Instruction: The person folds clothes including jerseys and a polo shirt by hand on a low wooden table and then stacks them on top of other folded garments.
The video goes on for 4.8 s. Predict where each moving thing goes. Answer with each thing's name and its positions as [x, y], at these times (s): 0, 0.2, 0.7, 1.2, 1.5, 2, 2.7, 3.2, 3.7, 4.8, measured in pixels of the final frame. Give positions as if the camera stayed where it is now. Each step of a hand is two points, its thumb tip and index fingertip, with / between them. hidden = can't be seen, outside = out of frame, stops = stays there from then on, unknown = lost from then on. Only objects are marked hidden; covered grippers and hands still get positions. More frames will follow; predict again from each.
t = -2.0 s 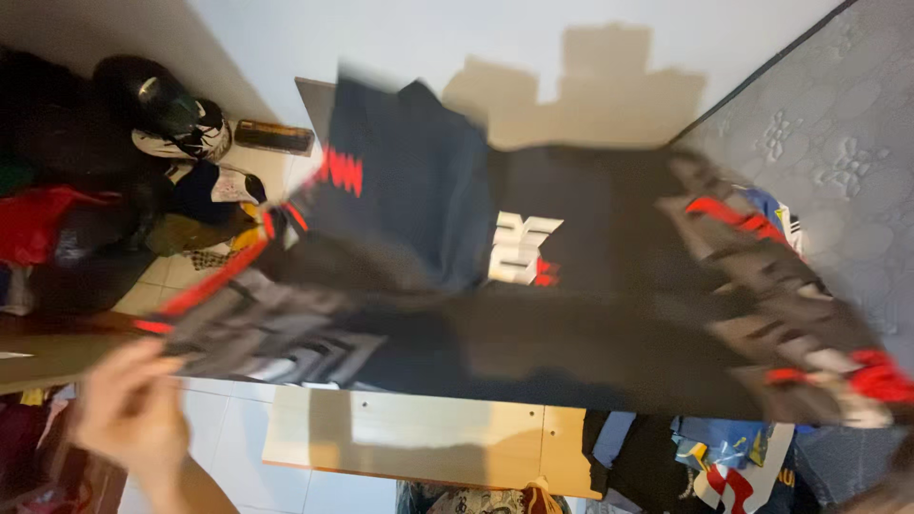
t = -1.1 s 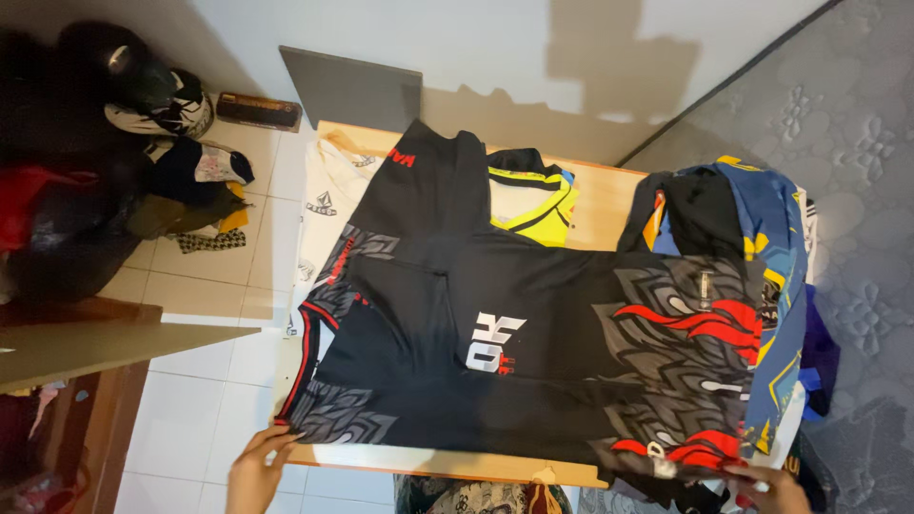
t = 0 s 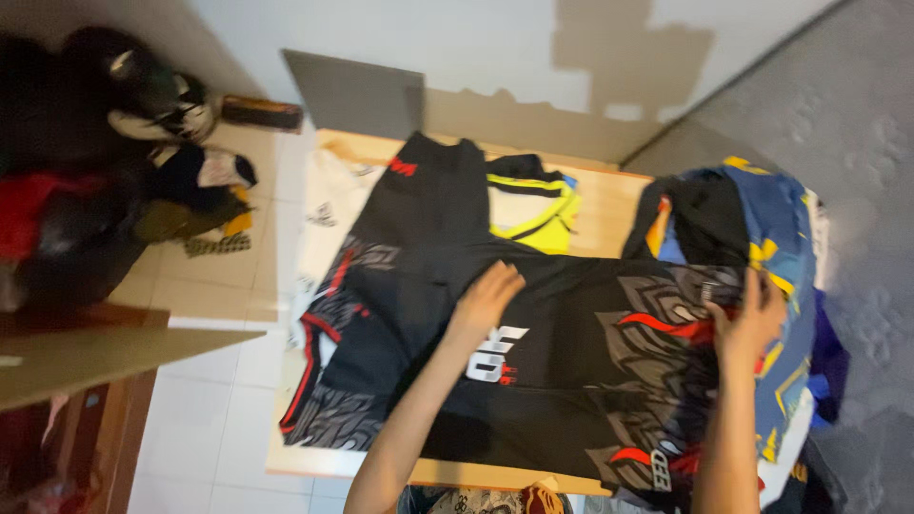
black jersey with red and gray pattern: [521, 360] [524, 357] [525, 355] [542, 361] [549, 392] [535, 406] [515, 387] [520, 402] [513, 407] [545, 397]
left hand: [502, 299]/[518, 279] [495, 266]/[501, 236] [492, 262]/[497, 243] [368, 213]/[370, 212] [316, 279]/[319, 268] [361, 474]/[354, 438] [358, 471]/[376, 442] [375, 477]/[380, 453] [394, 470]/[389, 452] [377, 347]/[372, 328]
right hand: [705, 304]/[747, 275] [695, 306]/[752, 256] [723, 300]/[728, 282] [784, 339]/[790, 338] [818, 383]/[816, 367] [739, 464]/[744, 441] [517, 452]/[526, 422] [417, 494]/[420, 446] [413, 474]/[425, 456] [466, 379]/[499, 351]

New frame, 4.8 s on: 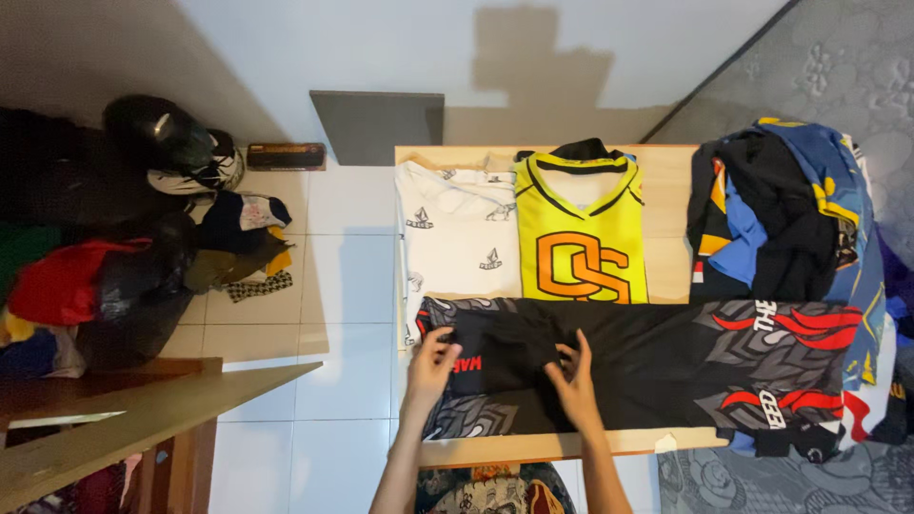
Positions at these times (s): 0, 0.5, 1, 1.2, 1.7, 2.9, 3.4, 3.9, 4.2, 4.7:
black jersey with red and gray pattern: [628, 366] [617, 361] [626, 362] [624, 363] [628, 366] [623, 359] [698, 372] [707, 376] [710, 373] [692, 379]
left hand: [458, 348]/[447, 332] [436, 313]/[421, 304] [457, 359]/[438, 360] [462, 396]/[439, 394] [450, 385]/[435, 375] [468, 340]/[475, 295] [661, 348]/[663, 336] [781, 335]/[775, 315] [775, 327]/[766, 284] [653, 338]/[635, 312]
right hand: [548, 364]/[571, 333] [474, 408]/[471, 385] [526, 399]/[540, 387] [547, 396]/[564, 390] [556, 390]/[543, 363] [481, 441]/[465, 440] [656, 468]/[643, 461] [754, 434]/[742, 409] [773, 432]/[761, 408] [750, 461]/[770, 462]

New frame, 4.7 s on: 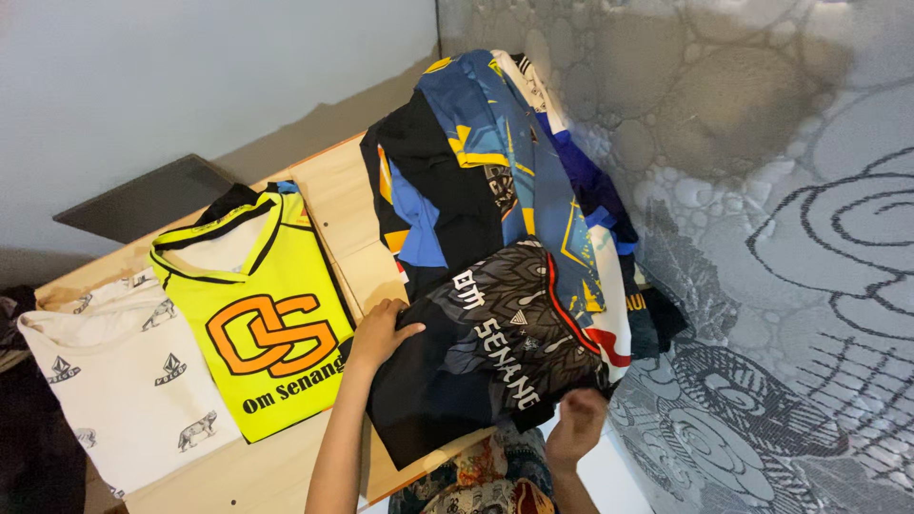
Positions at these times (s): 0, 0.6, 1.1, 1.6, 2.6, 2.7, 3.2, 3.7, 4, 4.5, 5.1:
black jersey with red and gray pattern: [478, 350] [467, 352] [452, 389] [388, 503] [305, 292] [305, 292] [303, 298] [281, 300] stops
left hand: [424, 329]/[405, 307] [410, 367]/[413, 347] [395, 419]/[411, 398] outside/[306, 481] [290, 372]/[276, 359] [298, 382]/[285, 370] [301, 402]/[269, 393] [308, 368]/[298, 351] [310, 345]/[277, 322] stops
right hand: [562, 402]/[577, 397] [474, 441]/[474, 427] [467, 444]/[450, 424] [495, 473]/[490, 467] [386, 317]/[384, 300] [388, 333]/[392, 302] [393, 346]/[387, 327] [341, 356]/[328, 332] [339, 342]/[342, 305] [353, 347]/[355, 313] [366, 369]/[377, 338]

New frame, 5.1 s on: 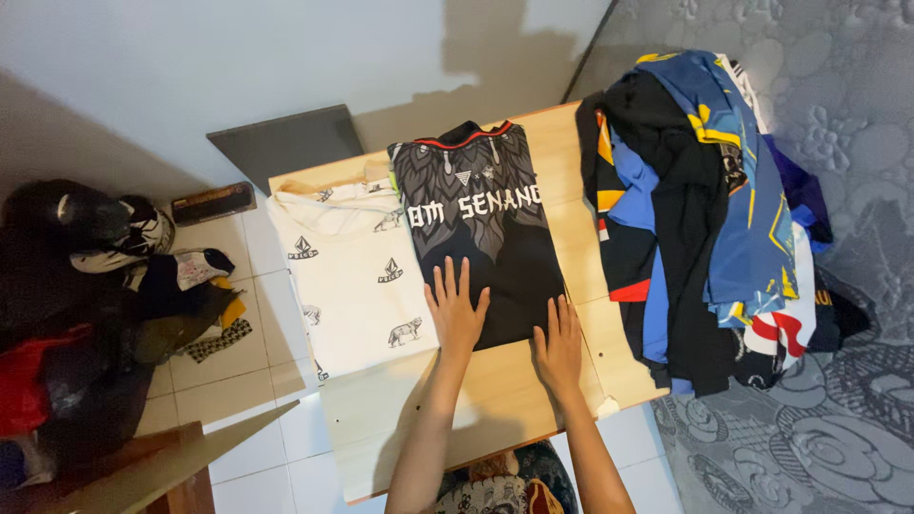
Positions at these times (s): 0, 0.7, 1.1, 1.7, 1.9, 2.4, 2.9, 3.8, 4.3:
blue and yellow jersey: [743, 186] [743, 186] [743, 186] [743, 186] [743, 193] [731, 237] [695, 275] [624, 271] [553, 302]
left hand: [487, 290]/[464, 260] [483, 294]/[463, 269] [518, 311]/[500, 288] [605, 342]/[602, 321] [631, 348]/[634, 331] [689, 320]/[703, 282] [650, 311]/[657, 284] [455, 412]/[455, 395] [486, 459]/[468, 433]
right hand: [536, 327]/[552, 300] [536, 342]/[555, 310] [585, 360]/[589, 323] [708, 249]/[741, 231] [724, 247]/[737, 247] [693, 394]/[691, 384] [774, 427]/[749, 378] outside [714, 373]/[695, 330]

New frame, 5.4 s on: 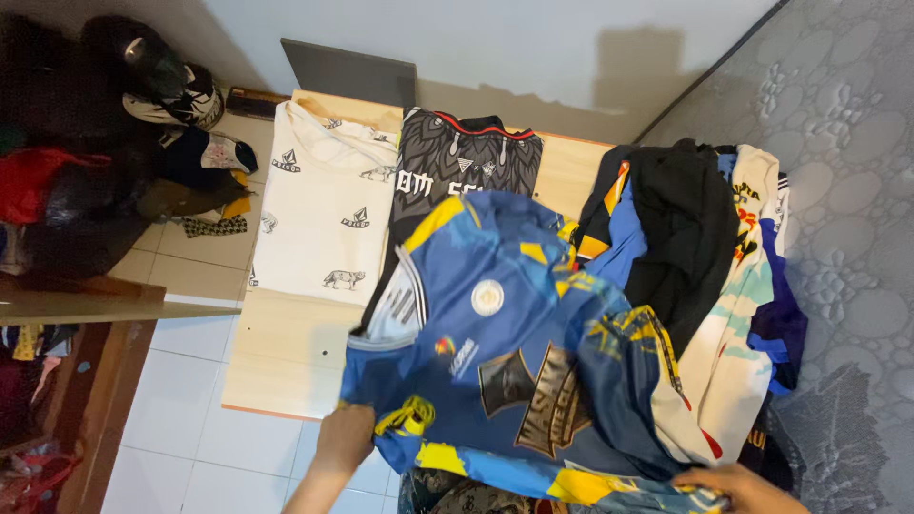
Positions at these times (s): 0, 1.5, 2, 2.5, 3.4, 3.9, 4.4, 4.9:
blue and yellow jersey: [507, 364] [528, 314] [522, 317] [534, 313] [531, 312] [540, 315] [551, 292] [542, 304]
left hand: [368, 419]/[370, 411] [361, 323]/[365, 314] [357, 245]/[346, 224] [373, 230]/[369, 217] [355, 236]/[354, 239] [348, 236]/[338, 218] [229, 186]/[219, 165] [225, 248]/[227, 229]
right hand: [694, 500]/[673, 463] [682, 358]/[692, 341] [697, 273]/[710, 264] [742, 264]/[740, 260] [752, 284]/[753, 283] [770, 295]/[795, 274] [913, 318]/outside outside

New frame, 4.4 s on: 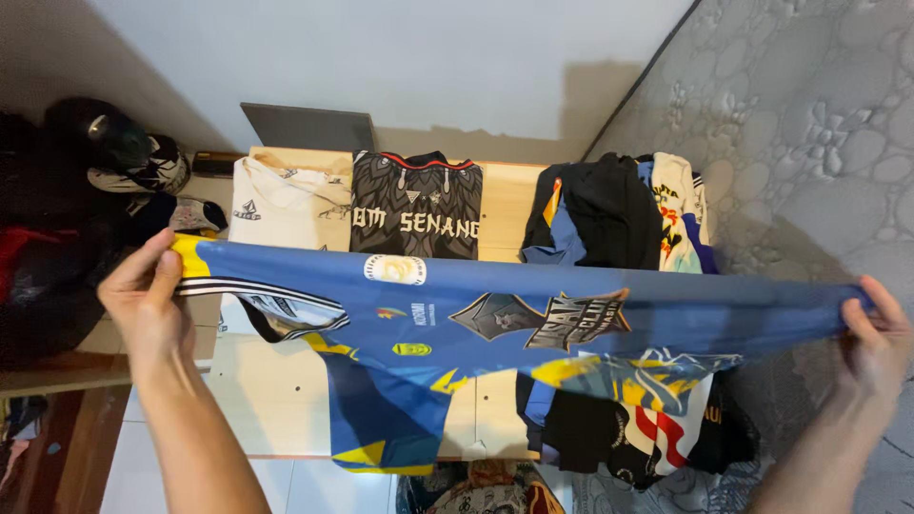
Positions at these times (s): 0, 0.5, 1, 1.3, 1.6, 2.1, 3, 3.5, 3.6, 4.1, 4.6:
blue and yellow jersey: [507, 314] [499, 327] [492, 290] [444, 143] [469, 225] [480, 274] [481, 335] [492, 336] [492, 336] [493, 336] [487, 329]
left hand: [178, 251]/[166, 232] [175, 314]/[174, 296] [214, 217]/[203, 213] outside [153, 328]/[150, 322] [280, 363]/[261, 362] [279, 414]/[252, 395] [333, 268]/[328, 260] [325, 242]/[318, 233] [346, 187]/[312, 169] [334, 188]/[342, 197]
right hand: [844, 298]/[861, 281] [859, 324]/[858, 317] [788, 248]/[791, 244] [809, 253]/[814, 250] [791, 305]/[801, 306] [679, 363]/[681, 361] [676, 416]/[677, 400] [654, 286]/[667, 263] [646, 267]/[654, 240] [641, 267]/[648, 216] [655, 261]/[662, 251]

